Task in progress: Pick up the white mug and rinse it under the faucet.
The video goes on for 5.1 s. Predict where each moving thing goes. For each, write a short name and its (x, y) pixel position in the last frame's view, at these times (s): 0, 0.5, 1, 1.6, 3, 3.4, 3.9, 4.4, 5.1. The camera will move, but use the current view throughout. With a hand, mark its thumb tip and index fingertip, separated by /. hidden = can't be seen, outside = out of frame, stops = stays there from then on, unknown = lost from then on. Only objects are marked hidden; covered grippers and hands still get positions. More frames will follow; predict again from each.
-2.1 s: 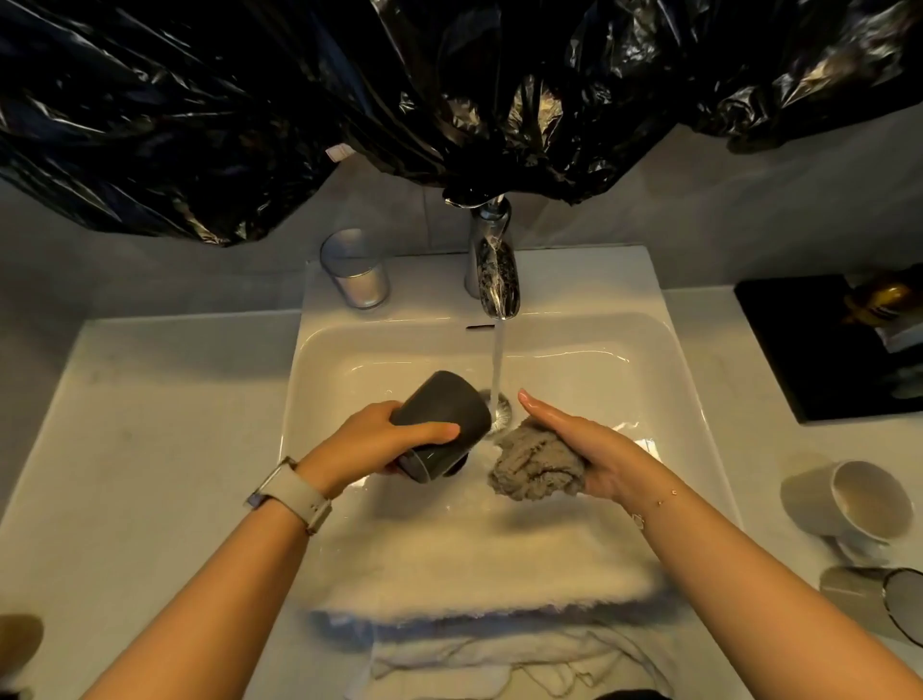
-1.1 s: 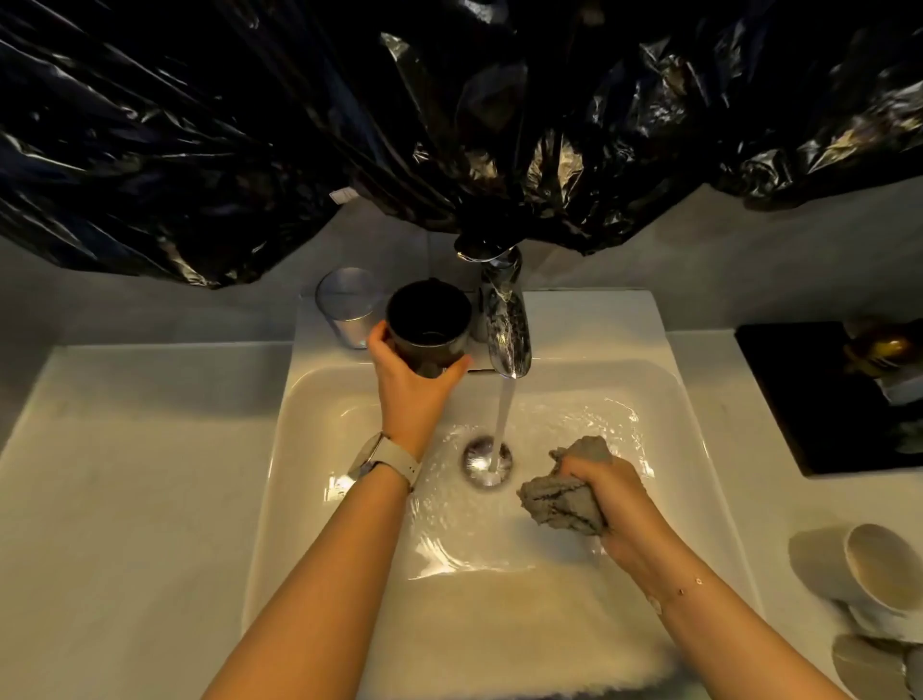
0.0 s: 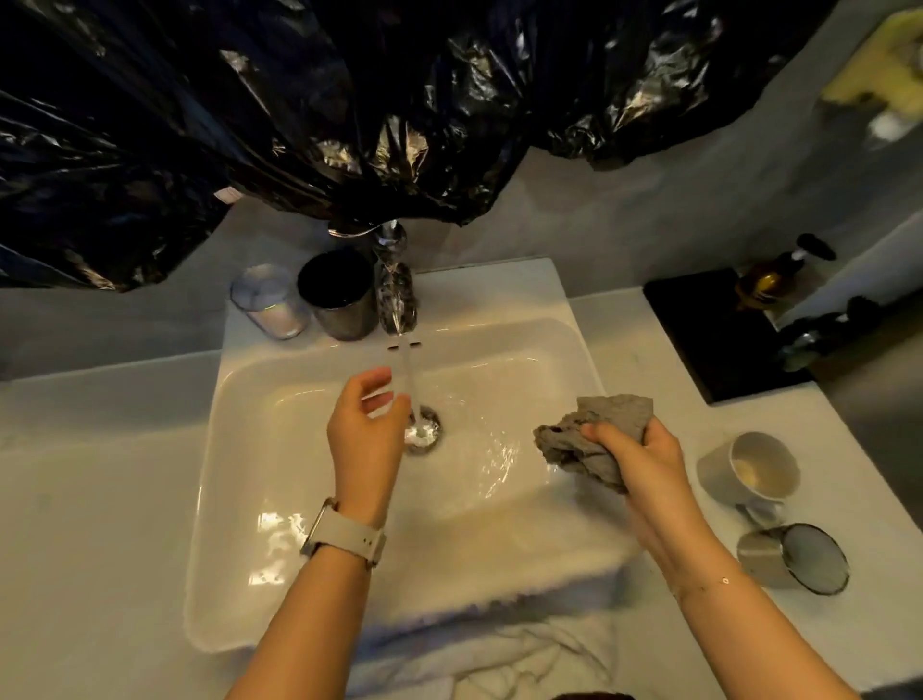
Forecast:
white mug: (751, 471) (751, 471) (759, 464) (705, 423) (344, 456) (385, 422) (404, 390) (399, 401) (405, 423)
gray cleaning cloth: (591, 437) (860, 505) (884, 503) (864, 481) (494, 454) (475, 417) (453, 424) (446, 418) (443, 377)
left hand: (400, 395)/(386, 368) (735, 515)/(728, 470) (780, 510)/(748, 430) (756, 460)/(680, 385) (358, 487)/(354, 422) (401, 472)/(377, 378) (400, 398)/(373, 348) (368, 371)/(409, 389) (363, 393)/(370, 407)
right hand: (586, 424)/(594, 403) (858, 487)/(861, 465) (879, 483)/(876, 465) (855, 474)/(852, 443) (488, 440)/(496, 422) (467, 394)/(478, 389) (435, 390)/(445, 402) (418, 381)/(435, 400) (454, 369)/(444, 380)

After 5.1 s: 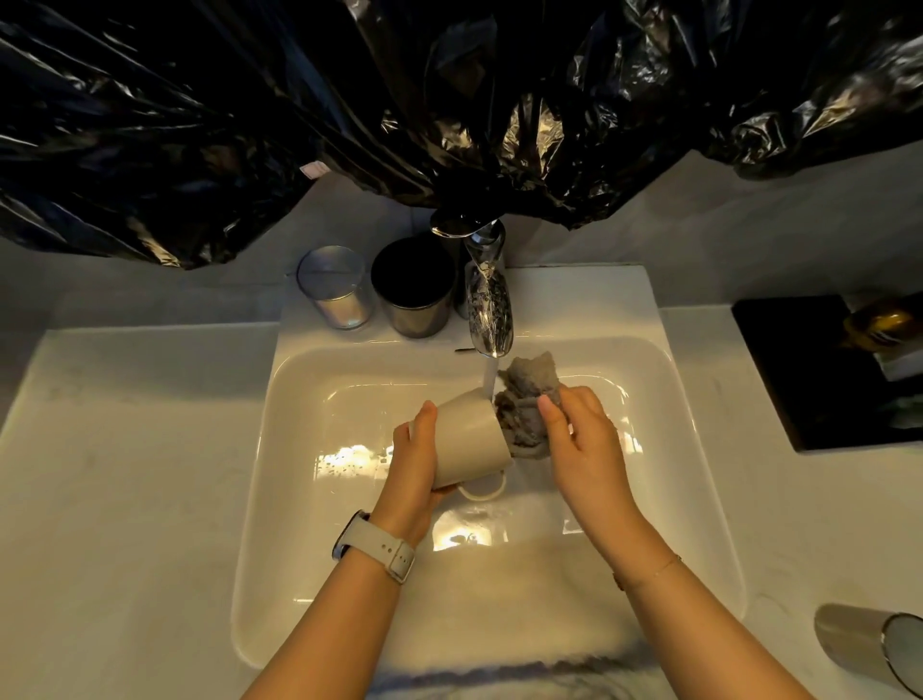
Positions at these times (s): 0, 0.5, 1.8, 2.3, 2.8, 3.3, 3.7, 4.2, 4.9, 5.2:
white mug: (469, 437) (448, 433) (448, 415) (464, 414) (457, 413) (455, 422) (460, 421) (461, 427) (460, 429) (453, 430)
gray cleaning cloth: (528, 403) (474, 435) (481, 415) (500, 409) (488, 418) (482, 429) (499, 398) (495, 406) (479, 393) (483, 399)
left hand: (429, 402)/(430, 413) (425, 396)/(424, 408) (430, 375)/(434, 383) (457, 379)/(445, 375) (422, 371)/(442, 375) (424, 380)/(451, 399) (442, 406)/(442, 376) (445, 417)/(440, 387) (422, 380)/(438, 398) (430, 379)/(461, 415)
right hand: (542, 396)/(529, 406) (488, 464)/(461, 454) (492, 409)/(490, 383) (454, 440)/(446, 418) (443, 463)/(448, 436) (443, 471)/(447, 434) (454, 412)/(448, 399) (450, 398)/(448, 381) (437, 406)/(438, 401) (441, 425)/(447, 411)

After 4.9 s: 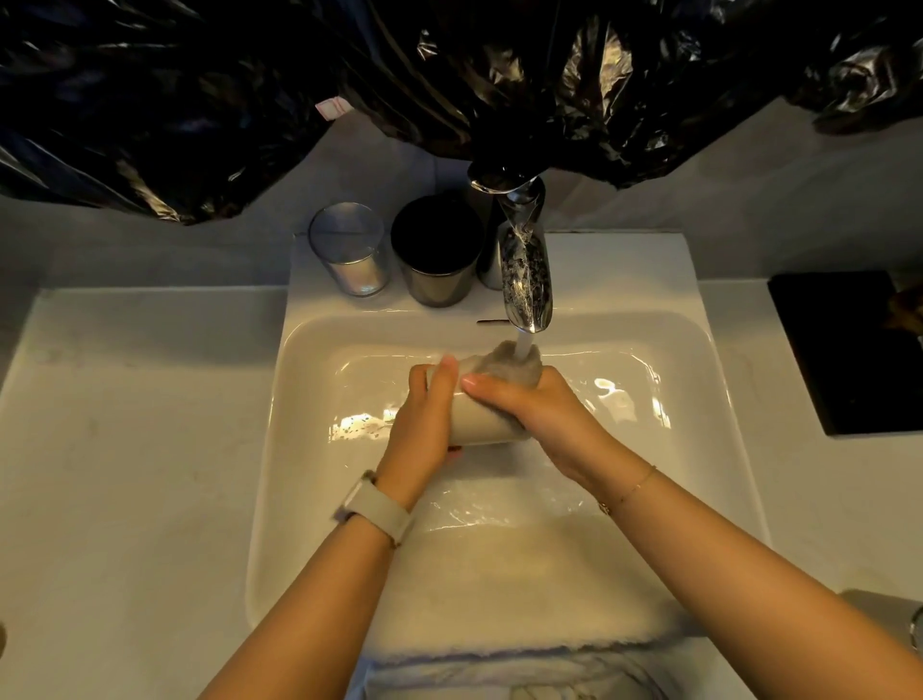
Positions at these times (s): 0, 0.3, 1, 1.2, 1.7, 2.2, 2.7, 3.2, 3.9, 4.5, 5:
white mug: (486, 407) (480, 409) (486, 394) (484, 403) (487, 401) (479, 403) (458, 426) (461, 407) (462, 400) (467, 411) (453, 419)
gray cleaning cloth: (509, 369) (514, 377) (517, 380) (533, 368) (526, 364) (523, 360) (541, 360) (529, 414) (512, 436) (523, 423) (513, 421)
left hand: (446, 354)/(460, 373) (456, 353)/(485, 392) (461, 343)/(471, 376) (468, 362)/(456, 373) (457, 356)/(454, 370) (461, 371)/(485, 387) (465, 411)/(457, 412) (477, 392)/(458, 395) (492, 392)/(438, 374) (500, 419)/(441, 377) (472, 393)/(439, 372)
right hand: (464, 383)/(463, 378) (468, 403)/(474, 388) (468, 398)/(474, 386) (492, 336)/(490, 353) (480, 357)/(483, 365) (481, 366)/(488, 374) (572, 298)/(532, 321) (563, 352)/(495, 367) (517, 359)/(486, 378) (499, 358)/(476, 375) (508, 359)/(480, 371)

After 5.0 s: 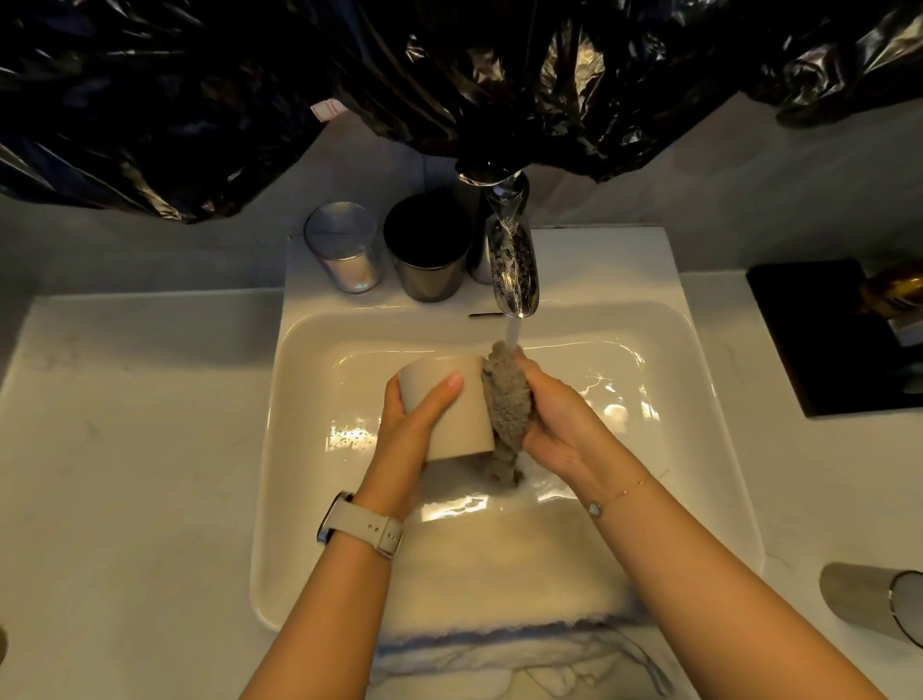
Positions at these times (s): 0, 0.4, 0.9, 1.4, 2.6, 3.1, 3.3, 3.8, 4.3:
white mug: (448, 407) (467, 413) (462, 425) (473, 435) (446, 392) (440, 383) (451, 403) (469, 382) (476, 395)
gray cleaning cloth: (506, 407) (518, 385) (502, 382) (517, 398) (502, 406) (492, 402) (501, 398) (511, 430) (514, 365)
left hand: (466, 379)/(434, 363) (472, 372)/(466, 383) (462, 383)/(462, 392) (469, 382)/(496, 397) (465, 359)/(420, 355) (453, 352)/(410, 351) (456, 373)/(430, 381) (419, 354)/(443, 357) (437, 353)/(459, 378)
right hand: (499, 347)/(473, 360) (509, 390)/(493, 379) (499, 381)/(483, 379) (518, 415)/(505, 396) (494, 360)/(487, 359) (487, 353)/(473, 372) (495, 364)/(480, 369) (520, 360)/(503, 376) (501, 358)/(507, 358)

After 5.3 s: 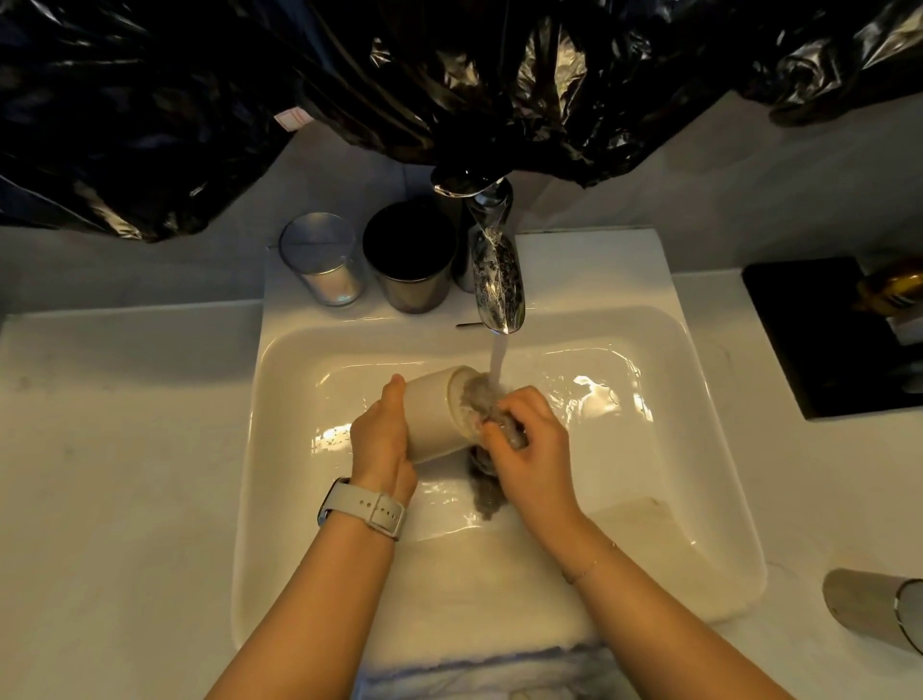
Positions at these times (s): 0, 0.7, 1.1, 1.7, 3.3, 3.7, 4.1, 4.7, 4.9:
white mug: (441, 411) (455, 418) (456, 420) (462, 412) (458, 415) (459, 410) (462, 412) (491, 389) (493, 387)
gray cleaning cloth: (489, 433) (458, 401) (466, 381) (501, 420) (474, 381) (467, 382) (517, 421) (496, 468) (496, 467)
left hand: (399, 372)/(412, 395) (418, 362)/(433, 412) (423, 354)/(419, 409) (425, 351)/(417, 401) (424, 398)/(453, 394) (423, 377)/(452, 373) (424, 377)/(446, 381) (464, 385)/(456, 359) (436, 381)/(450, 368)
right hand: (486, 425)/(486, 422) (470, 425)/(457, 417) (472, 392)/(467, 395) (471, 359)/(478, 366) (483, 404)/(477, 384) (487, 399)/(472, 386) (511, 382)/(505, 381) (519, 350)/(487, 371) (525, 349)/(472, 376)

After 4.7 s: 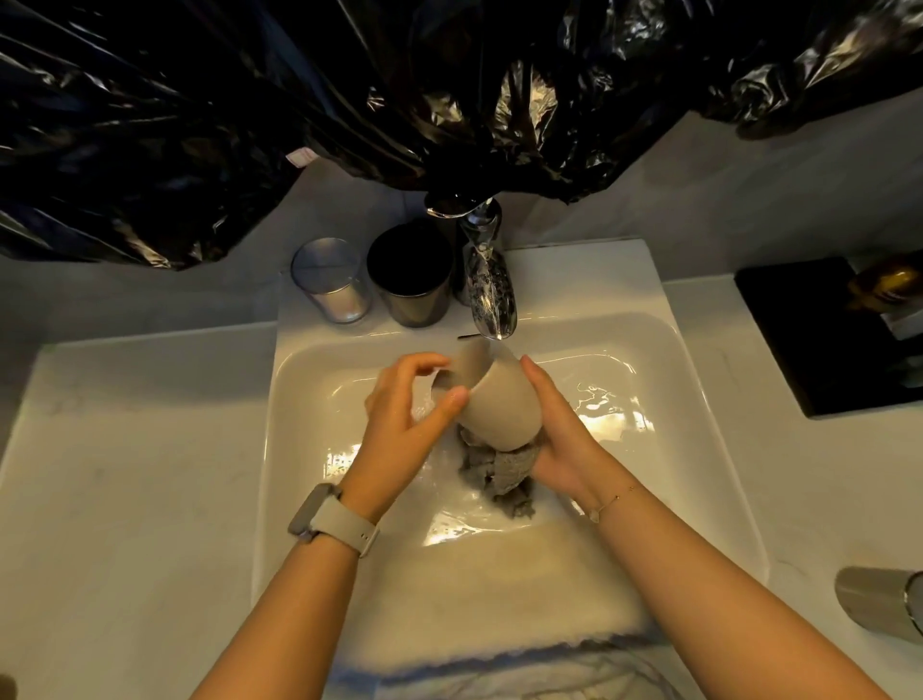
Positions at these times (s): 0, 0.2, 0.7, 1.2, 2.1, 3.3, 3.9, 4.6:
white mug: (490, 394) (493, 393) (521, 401) (466, 419) (455, 409) (470, 393) (472, 395) (476, 413)
gray cleaning cloth: (499, 471) (499, 469) (500, 482) (578, 369) (465, 447) (481, 423) (474, 433) (471, 442)
left hand: (464, 390)/(456, 366) (438, 388)/(452, 376) (473, 379)/(475, 410) (435, 402)/(421, 442) (428, 400)/(430, 428) (446, 385)/(437, 415) (451, 385)/(448, 418) (454, 395)/(442, 424)
right hand: (515, 356)/(487, 379) (521, 356)/(474, 384) (514, 383)/(485, 398) (609, 319)/(566, 324) (461, 472)/(454, 406) (492, 451)/(474, 387) (449, 442)/(450, 421) (455, 468)/(474, 451)

